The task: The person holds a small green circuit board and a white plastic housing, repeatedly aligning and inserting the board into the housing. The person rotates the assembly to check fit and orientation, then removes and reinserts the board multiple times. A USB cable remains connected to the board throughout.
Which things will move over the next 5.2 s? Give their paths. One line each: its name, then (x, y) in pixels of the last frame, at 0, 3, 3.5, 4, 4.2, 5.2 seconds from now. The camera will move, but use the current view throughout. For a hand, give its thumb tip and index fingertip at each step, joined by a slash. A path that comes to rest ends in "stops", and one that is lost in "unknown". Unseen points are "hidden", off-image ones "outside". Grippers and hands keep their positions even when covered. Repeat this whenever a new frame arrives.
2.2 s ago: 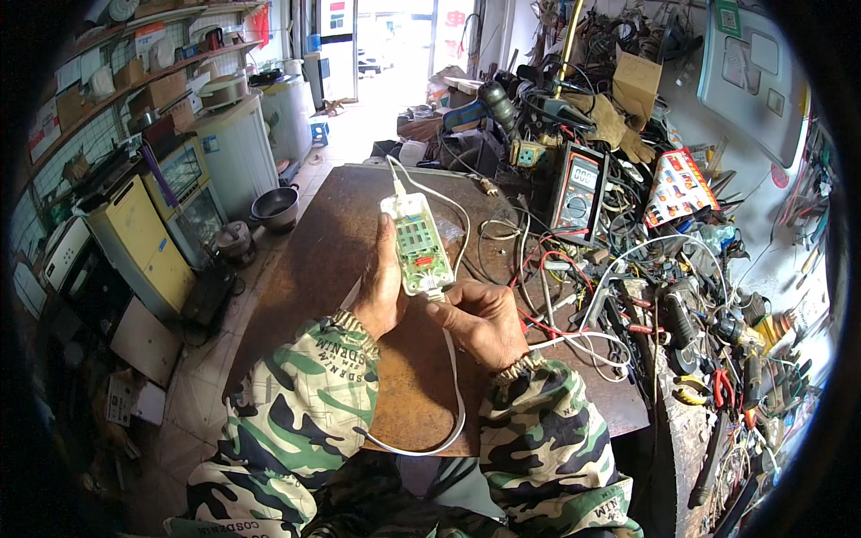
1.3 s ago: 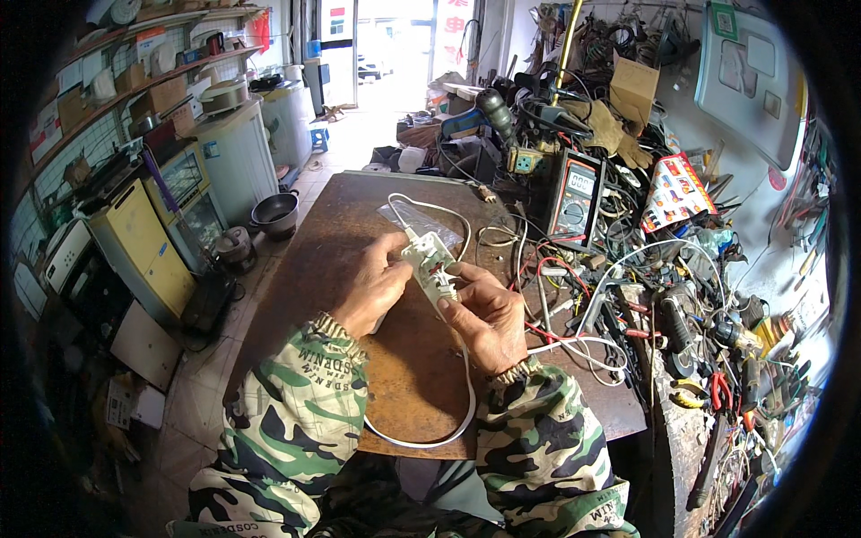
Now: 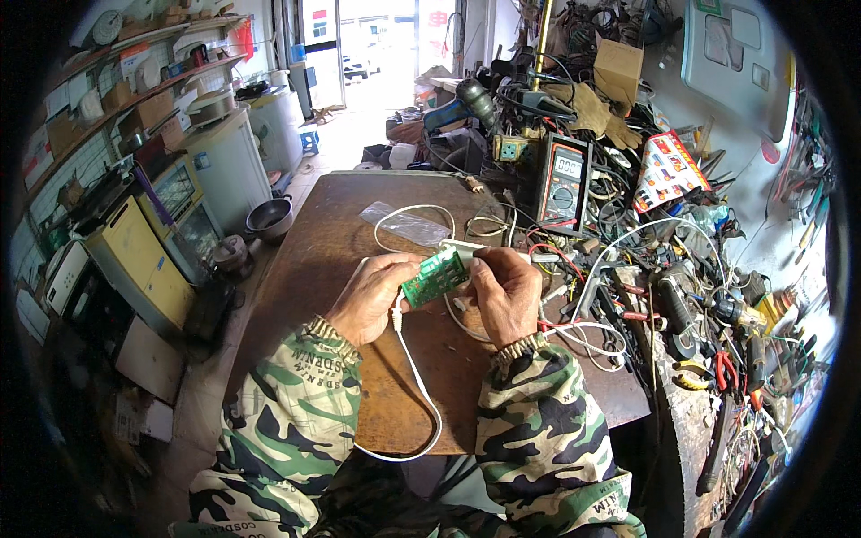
small green circuit board: (435, 278) (455, 284) (443, 284) (447, 282) (448, 282) (455, 282)
plain white plastic housing shell: (471, 249) (495, 247) (483, 244) stops
short flat white cable with bare ends: (430, 445) (403, 468) (410, 467) (415, 469) stops

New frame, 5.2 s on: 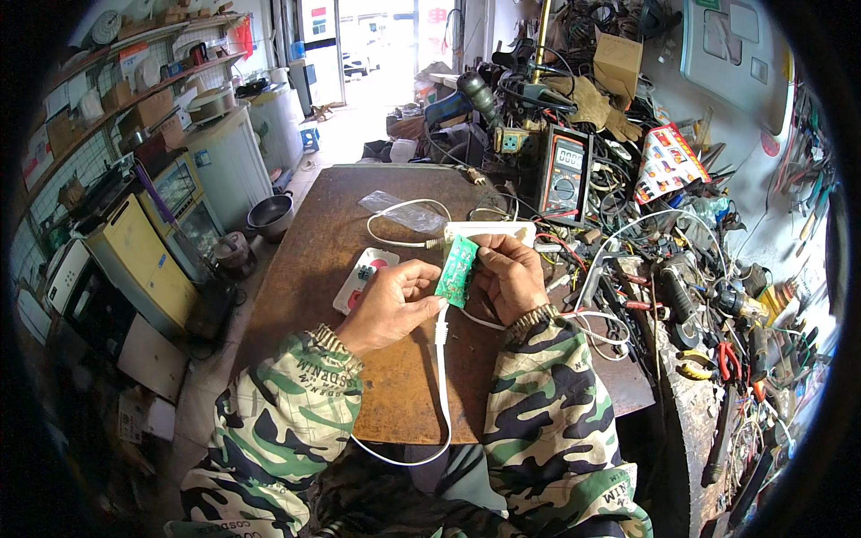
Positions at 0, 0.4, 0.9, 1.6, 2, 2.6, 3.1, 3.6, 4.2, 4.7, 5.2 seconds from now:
plain white plastic housing shell: (490, 233) (489, 232) (488, 235) (496, 243) (497, 240) (490, 239) (492, 239) (491, 239) (467, 233) stops
long white power cord: (414, 200) (415, 200) (412, 199) (414, 198) (416, 199) (413, 198) (416, 199) (415, 186) (412, 169) (422, 140) (425, 140)
left hand: (445, 302)/(449, 283) (439, 301)/(444, 284) (434, 298)/(440, 276) (433, 294)/(439, 272) (431, 294)/(439, 272) (430, 292)/(433, 271) (432, 293)/(434, 270) (437, 295)/(444, 261) (456, 312)/(463, 278) (460, 320)/(469, 285) (459, 319)/(464, 287)
right hand: (483, 248)/(476, 240) (475, 254)/(471, 243) (460, 261)/(465, 246) (464, 267)/(473, 259) (465, 264)/(471, 256) (468, 263)/(472, 252) (470, 261)/(472, 252) (478, 251)/(469, 244) (495, 249)/(467, 242) stops

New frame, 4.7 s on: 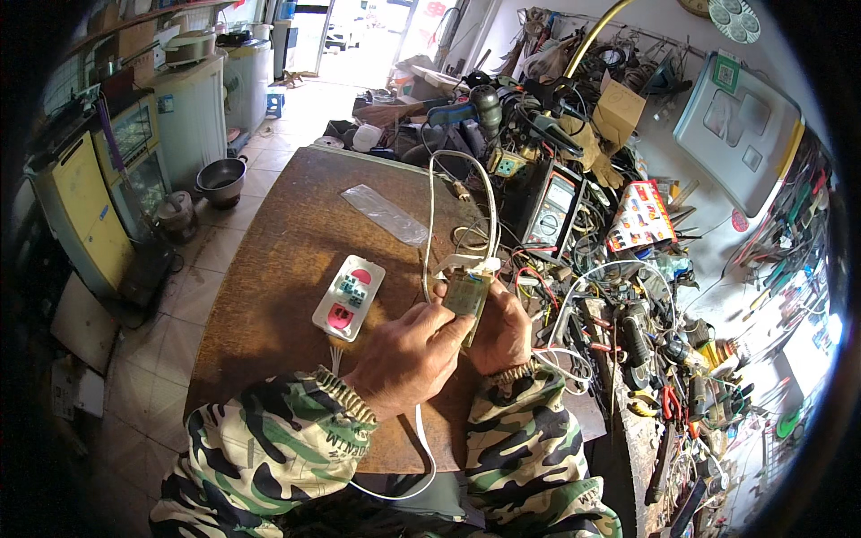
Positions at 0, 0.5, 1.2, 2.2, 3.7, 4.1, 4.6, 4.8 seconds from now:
small green circuit board: (464, 303) (462, 303) (462, 303) (460, 301) (444, 291) (440, 293) stops
long white power cord: (441, 152) (446, 153) (454, 152) (473, 160) (404, 207) (411, 208) stops
left hand: (451, 350)/(469, 319) (450, 350)/(465, 321) (450, 350)/(463, 324) (452, 350)/(468, 331) (435, 319)/(437, 290) (430, 315)/(435, 286) (426, 310)/(428, 284) (424, 307)/(428, 283)
right hand: (502, 286)/(466, 270) (501, 286)/(465, 271) (501, 286)/(464, 271) (499, 284)/(452, 271) (472, 285)/(467, 273) stops

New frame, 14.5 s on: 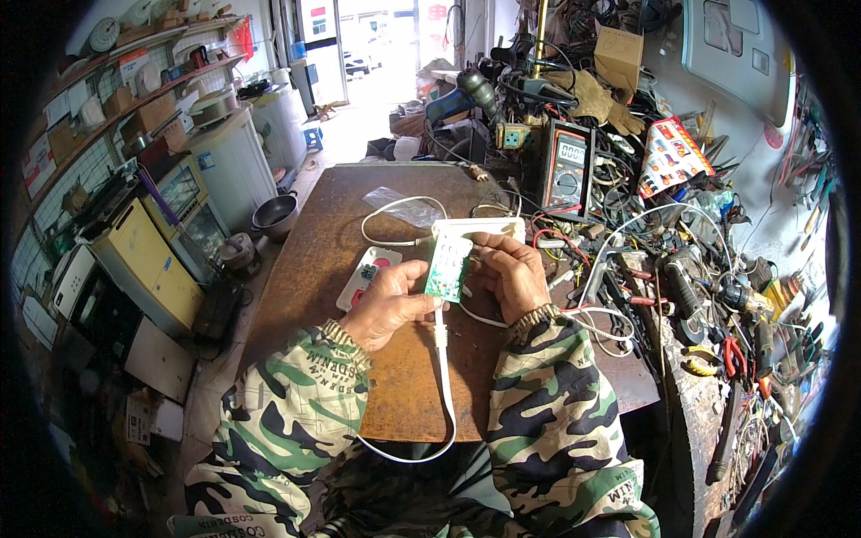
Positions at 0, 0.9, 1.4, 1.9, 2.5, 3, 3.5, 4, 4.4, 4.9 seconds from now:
small green circuit board: (448, 268) (444, 268) (443, 268) (448, 269) (446, 268) (448, 269) (454, 266) (469, 251) (460, 258) (461, 256)
plain white plastic housing shell: (480, 227) (476, 227) (474, 227) (481, 227) (479, 228) (480, 229) (480, 227) (467, 223) (443, 232) (446, 229)
long white power cord: (412, 199) (407, 199) (406, 199) (412, 199) (410, 199) (412, 200) (399, 191) (377, 156) (419, 136) (446, 148)
left hand: (443, 301)/(449, 283) (439, 301)/(445, 282) (442, 299)/(449, 280) (443, 299)/(448, 282) (443, 299)/(447, 283) (445, 300)/(449, 282) (442, 300)/(445, 257) (454, 303)/(460, 266) (460, 304)/(454, 268) (460, 309)/(454, 275)
right hand: (485, 252)/(471, 239) (480, 252)/(468, 238) (484, 252)/(471, 239) (489, 253)/(473, 240) (488, 251)/(470, 237) (489, 251)/(473, 237) (468, 256)/(468, 238) (480, 267)/(470, 232) stops

